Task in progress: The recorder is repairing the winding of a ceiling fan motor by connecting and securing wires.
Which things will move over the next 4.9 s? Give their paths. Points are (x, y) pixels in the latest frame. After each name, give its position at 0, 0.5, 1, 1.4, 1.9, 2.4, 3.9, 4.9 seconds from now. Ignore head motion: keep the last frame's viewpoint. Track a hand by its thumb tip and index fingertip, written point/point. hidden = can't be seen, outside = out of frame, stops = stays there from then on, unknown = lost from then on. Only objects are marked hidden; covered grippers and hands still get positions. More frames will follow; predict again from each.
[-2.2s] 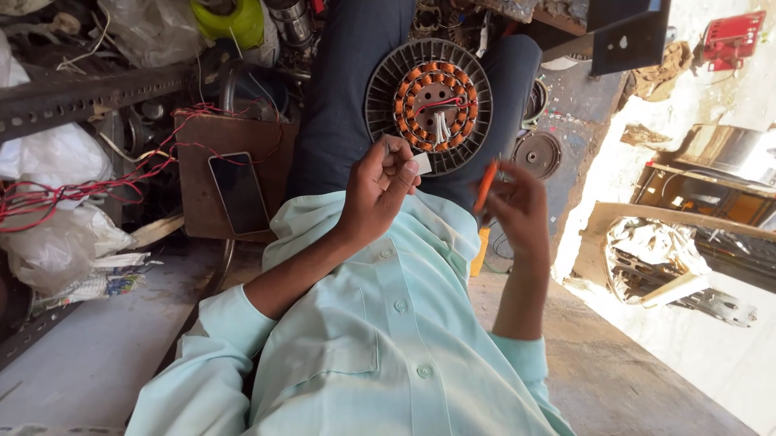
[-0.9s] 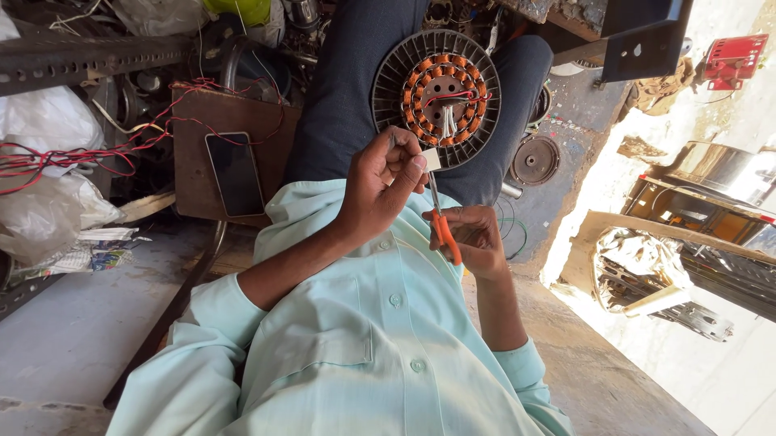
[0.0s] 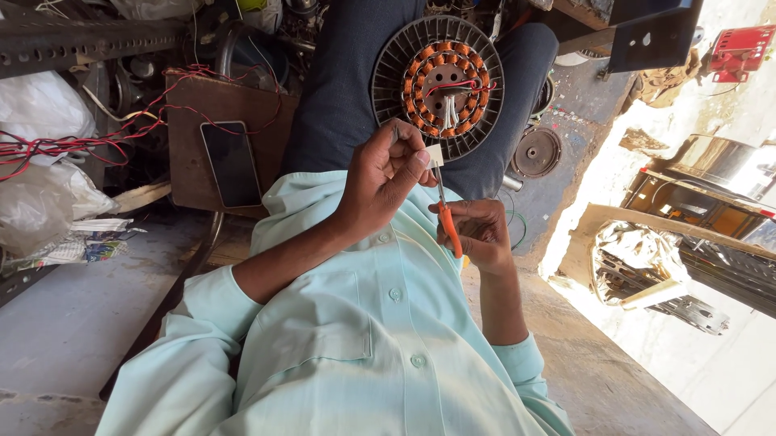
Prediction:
orange-handled scissors: (445, 216) (443, 214) (445, 215) (446, 217) (453, 214) (453, 219) (494, 129) (494, 129)
small white insulation paper: (434, 155) (432, 154) (432, 156) (430, 147) (432, 169) (439, 168) (442, 169) (445, 174)
left hand: (425, 155)/(422, 154) (425, 155)/(421, 154) (425, 155)/(421, 155) (420, 143)/(421, 149) (428, 168)/(427, 182) (439, 169)/(445, 188) (442, 168)/(437, 168) (443, 172)/(446, 166)
right hand: (448, 245)/(440, 207) (445, 244)/(435, 208) (451, 242)/(442, 207) (452, 248)/(436, 212) (465, 247)/(454, 213) (462, 251)/(449, 212) (464, 167)/(464, 157) (449, 179)/(456, 175)

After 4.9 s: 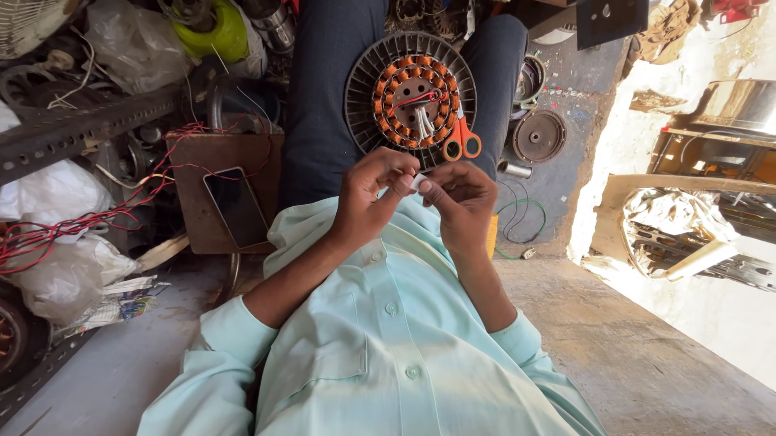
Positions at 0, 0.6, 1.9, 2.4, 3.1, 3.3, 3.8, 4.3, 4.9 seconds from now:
left hand: (413, 180)/(415, 174) (416, 170)/(415, 178) (413, 111)/(408, 110) (407, 113)/(405, 103) (405, 110)/(409, 109) (402, 106)/(403, 113) (405, 115)/(404, 101) (402, 104)/(401, 111) (403, 107)/(405, 108)
right hand: (423, 186)/(430, 180) (427, 185)/(427, 184) (439, 110)/(432, 92) (433, 110)/(427, 99) (427, 107)/(421, 99) stops

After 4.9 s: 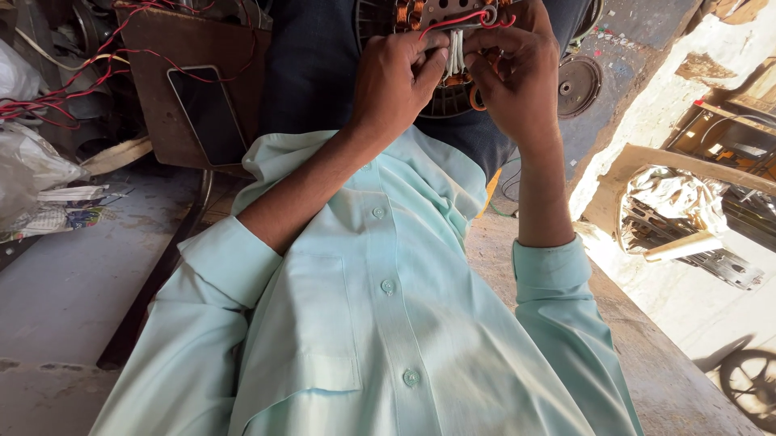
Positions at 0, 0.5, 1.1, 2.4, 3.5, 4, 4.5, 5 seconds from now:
ceiling fan motor with copper coils: (450, 22) (448, 34) (438, 55) (445, 33) (447, 43) (457, 39) (423, 30) (423, 30)
left hand: (446, 47)/(447, 49) (447, 48)/(442, 58) (433, 48)/(426, 66) (448, 69)/(450, 55) (446, 87)/(451, 59) (443, 73)/(448, 50) outside unknown
right hand: (472, 56)/(471, 42) (475, 61)/(468, 55) (452, 56)/(456, 57) (465, 67)/(469, 57) (461, 82)/(471, 76) (495, 64)/(504, 61) outside outside

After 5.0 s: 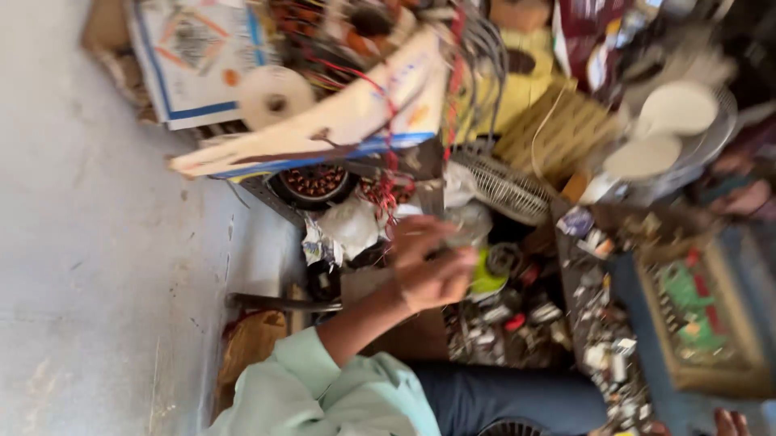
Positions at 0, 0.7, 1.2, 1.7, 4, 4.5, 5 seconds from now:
left hand: (466, 263)/(469, 255) (366, 304)/(334, 343) (383, 315)/(366, 334) (423, 305)/(414, 303) (547, 356)/(555, 350) (541, 334)/(550, 329) (517, 344)/(523, 337)
right hand: (661, 403)/(713, 396) (524, 279)/(559, 236) (483, 231)/(490, 233) (517, 345)/(519, 301) unknown

